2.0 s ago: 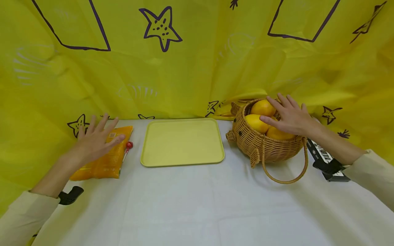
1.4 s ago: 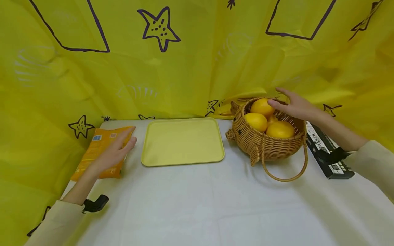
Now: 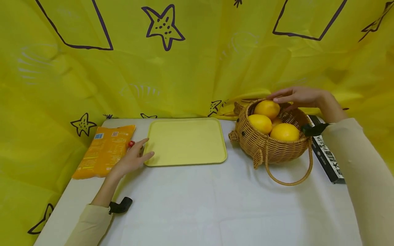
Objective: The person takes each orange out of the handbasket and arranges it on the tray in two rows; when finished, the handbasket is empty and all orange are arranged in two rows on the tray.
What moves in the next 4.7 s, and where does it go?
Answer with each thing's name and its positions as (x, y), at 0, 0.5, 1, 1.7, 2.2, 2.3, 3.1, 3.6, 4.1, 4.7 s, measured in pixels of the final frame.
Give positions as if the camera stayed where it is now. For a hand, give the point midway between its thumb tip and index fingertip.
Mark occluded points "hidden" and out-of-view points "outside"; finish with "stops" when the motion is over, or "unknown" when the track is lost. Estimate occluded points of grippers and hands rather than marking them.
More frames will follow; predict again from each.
orange: (267, 110) (267, 110) (269, 112) (271, 111) (273, 113) (272, 112) (271, 99) (256, 107) (232, 119) (209, 134)
right hand: (275, 100) (271, 104) (268, 106) (266, 109) (269, 111) (268, 111) (269, 94) (256, 99) (232, 110) (209, 126)

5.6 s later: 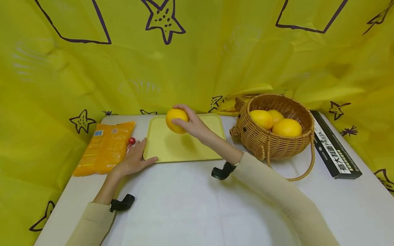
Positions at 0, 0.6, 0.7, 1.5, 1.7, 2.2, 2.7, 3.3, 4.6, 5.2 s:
orange: (177, 120) (167, 114) (165, 114) (155, 120) (153, 119) (153, 119) (153, 119) (154, 118) (157, 120) (157, 120)
right hand: (175, 114) (164, 107) (162, 109) (153, 118) (153, 118) (152, 118) (152, 118) (152, 116) (158, 110) (216, 102)

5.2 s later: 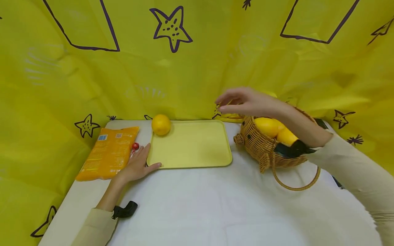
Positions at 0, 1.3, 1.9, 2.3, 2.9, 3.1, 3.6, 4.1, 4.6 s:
right hand: (222, 109) (264, 113) (267, 114) (267, 107) (262, 119) (263, 120) (260, 122) stops

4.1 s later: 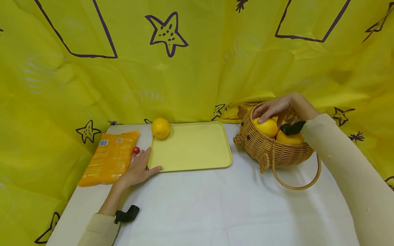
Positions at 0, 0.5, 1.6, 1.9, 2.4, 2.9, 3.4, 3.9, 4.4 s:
orange: (266, 128) (265, 127) (269, 95) (261, 95) (243, 103) (220, 112) (200, 122) (193, 128) (190, 130)
right hand: (259, 122) (258, 121) (269, 83) (266, 81) (248, 88) (222, 109) (202, 122) (196, 126) (191, 128)

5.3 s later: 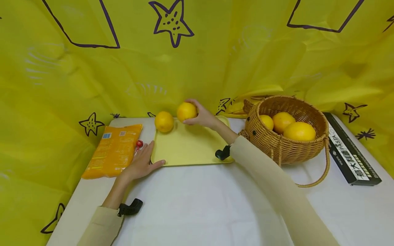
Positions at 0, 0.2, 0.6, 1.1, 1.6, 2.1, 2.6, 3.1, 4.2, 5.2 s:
orange: (187, 113) (186, 116) (183, 119) (180, 120) (180, 120) (180, 120) (180, 121) (180, 121) (184, 121) (184, 121)
right hand: (187, 112) (186, 114) (183, 117) (181, 118) (181, 117) (181, 116) (181, 116) (181, 116) (210, 135) (287, 126)

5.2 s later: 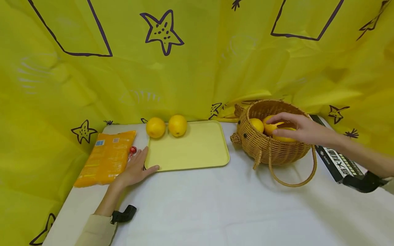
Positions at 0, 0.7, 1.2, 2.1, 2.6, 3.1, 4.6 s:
orange: (285, 135) (285, 135) (287, 134) (288, 134) (275, 120) (268, 117) (217, 137)
right hand: (274, 127) (282, 125) (284, 128) (281, 134) (273, 116) (266, 104) (222, 131)

